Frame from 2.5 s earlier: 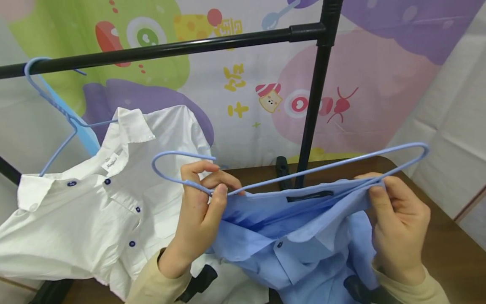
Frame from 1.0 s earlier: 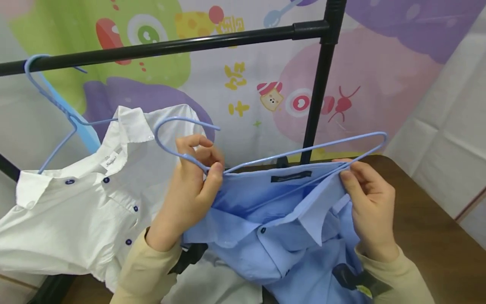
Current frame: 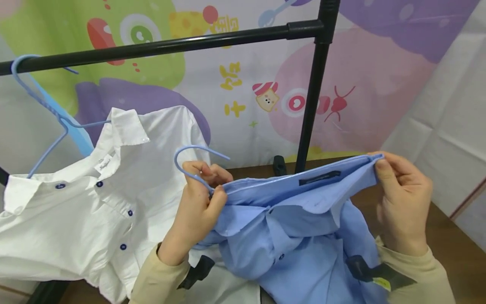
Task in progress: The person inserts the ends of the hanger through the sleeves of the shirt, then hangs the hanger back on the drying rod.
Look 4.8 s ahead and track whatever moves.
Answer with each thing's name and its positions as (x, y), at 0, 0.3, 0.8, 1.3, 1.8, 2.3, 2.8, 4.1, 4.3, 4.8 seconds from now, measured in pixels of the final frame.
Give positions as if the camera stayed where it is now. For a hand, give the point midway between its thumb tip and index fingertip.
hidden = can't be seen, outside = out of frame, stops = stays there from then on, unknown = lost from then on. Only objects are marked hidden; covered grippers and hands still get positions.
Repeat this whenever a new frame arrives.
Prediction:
light blue plastic hanger: (213, 191) (226, 199) (229, 191) (253, 191) (260, 191) (284, 172) (306, 156) (411, 119) (417, 118) (425, 120)
light blue button-up shirt: (296, 241) (299, 243) (303, 243) (290, 247) (289, 248) (290, 243) (300, 241) (308, 207) (309, 207) (301, 203)
left hand: (213, 181) (224, 186) (230, 180) (254, 180) (261, 179) (243, 183) (236, 189) (221, 182) (217, 180) (173, 169)
right hand: (366, 155) (359, 159) (336, 169) (301, 188) (298, 190) (320, 174) (340, 161) (416, 149) (419, 148) (421, 149)

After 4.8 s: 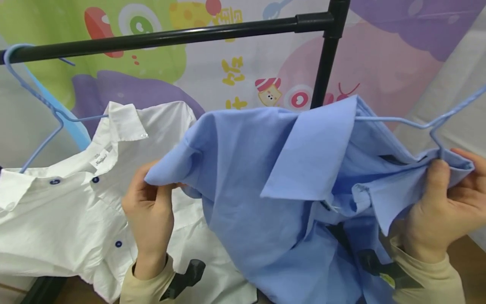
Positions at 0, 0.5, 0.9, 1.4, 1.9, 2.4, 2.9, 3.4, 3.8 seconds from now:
light blue plastic hanger: (437, 123) (390, 127) (359, 130) (294, 167) (281, 177) (285, 163) (245, 146) (190, 124) (160, 113)
light blue button-up shirt: (304, 207) (293, 212) (292, 219) (281, 240) (284, 245) (280, 238) (265, 231) (249, 215) (237, 208)
left hand: (172, 167) (169, 172) (198, 187) (218, 180) (228, 204) (212, 194) (182, 185) (142, 180) (124, 178)

